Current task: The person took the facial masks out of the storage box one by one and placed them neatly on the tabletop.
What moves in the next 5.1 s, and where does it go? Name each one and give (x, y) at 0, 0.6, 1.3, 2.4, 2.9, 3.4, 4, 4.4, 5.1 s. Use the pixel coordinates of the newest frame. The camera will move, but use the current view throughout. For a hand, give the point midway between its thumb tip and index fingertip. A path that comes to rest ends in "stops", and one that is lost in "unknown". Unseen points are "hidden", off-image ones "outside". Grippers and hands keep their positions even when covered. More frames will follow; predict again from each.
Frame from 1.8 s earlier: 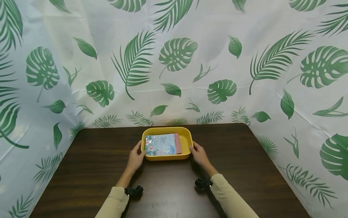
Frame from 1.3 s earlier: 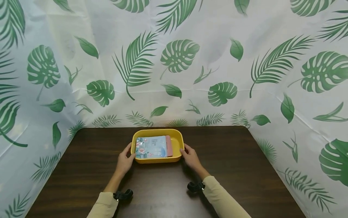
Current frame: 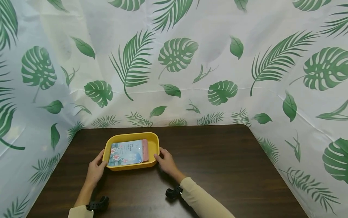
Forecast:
right hand: (162, 150) (162, 150) (166, 148) (149, 145) (147, 150) (144, 148) (144, 150) (144, 148) (146, 142)

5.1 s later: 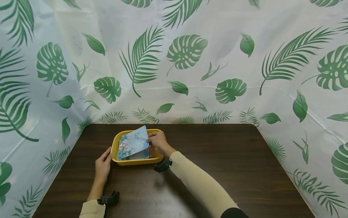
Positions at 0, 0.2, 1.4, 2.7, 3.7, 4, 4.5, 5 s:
blue floral facial mask packet: (134, 142) (135, 140) (168, 124) (183, 130) (184, 134) stops
right hand: (153, 139) (155, 137) (186, 123) (201, 130) (203, 135) (205, 136) (198, 130) (186, 128)

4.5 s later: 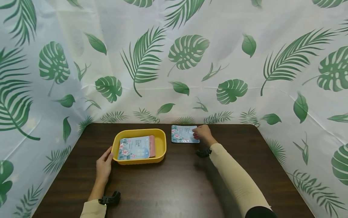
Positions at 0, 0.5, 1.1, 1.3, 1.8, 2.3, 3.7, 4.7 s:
right hand: (199, 131) (187, 128) (173, 129) (169, 129) (161, 135) (155, 142) (152, 147) (152, 139)

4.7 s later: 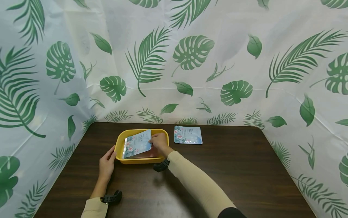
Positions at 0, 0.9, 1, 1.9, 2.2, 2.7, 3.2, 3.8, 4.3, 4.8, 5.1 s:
blue floral facial mask packet: (138, 144) (149, 133) (152, 133) (180, 125) (188, 124) (203, 126) (211, 131) (214, 133) (215, 135) stops
right hand: (155, 139) (167, 130) (170, 129) (198, 123) (206, 123) (221, 126) (229, 129) (232, 132) (234, 135) stops

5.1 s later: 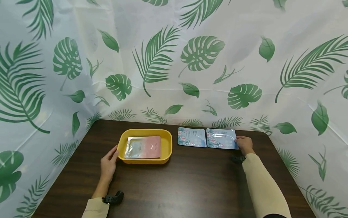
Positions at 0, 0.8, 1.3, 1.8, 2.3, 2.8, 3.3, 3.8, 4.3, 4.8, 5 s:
right hand: (242, 140) (243, 139) (236, 137) (230, 135) (221, 133) (211, 127) (200, 124) (186, 125) (173, 130) (165, 138) (163, 141)

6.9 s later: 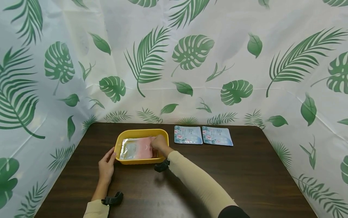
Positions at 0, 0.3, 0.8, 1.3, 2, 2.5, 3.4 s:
pink and silver facial mask packet: (137, 148) (137, 148) (138, 146) (139, 144) (143, 141) (148, 138) (158, 134)
right hand: (158, 146) (156, 148) (158, 147) (157, 140) (162, 136) (165, 135) (179, 131)

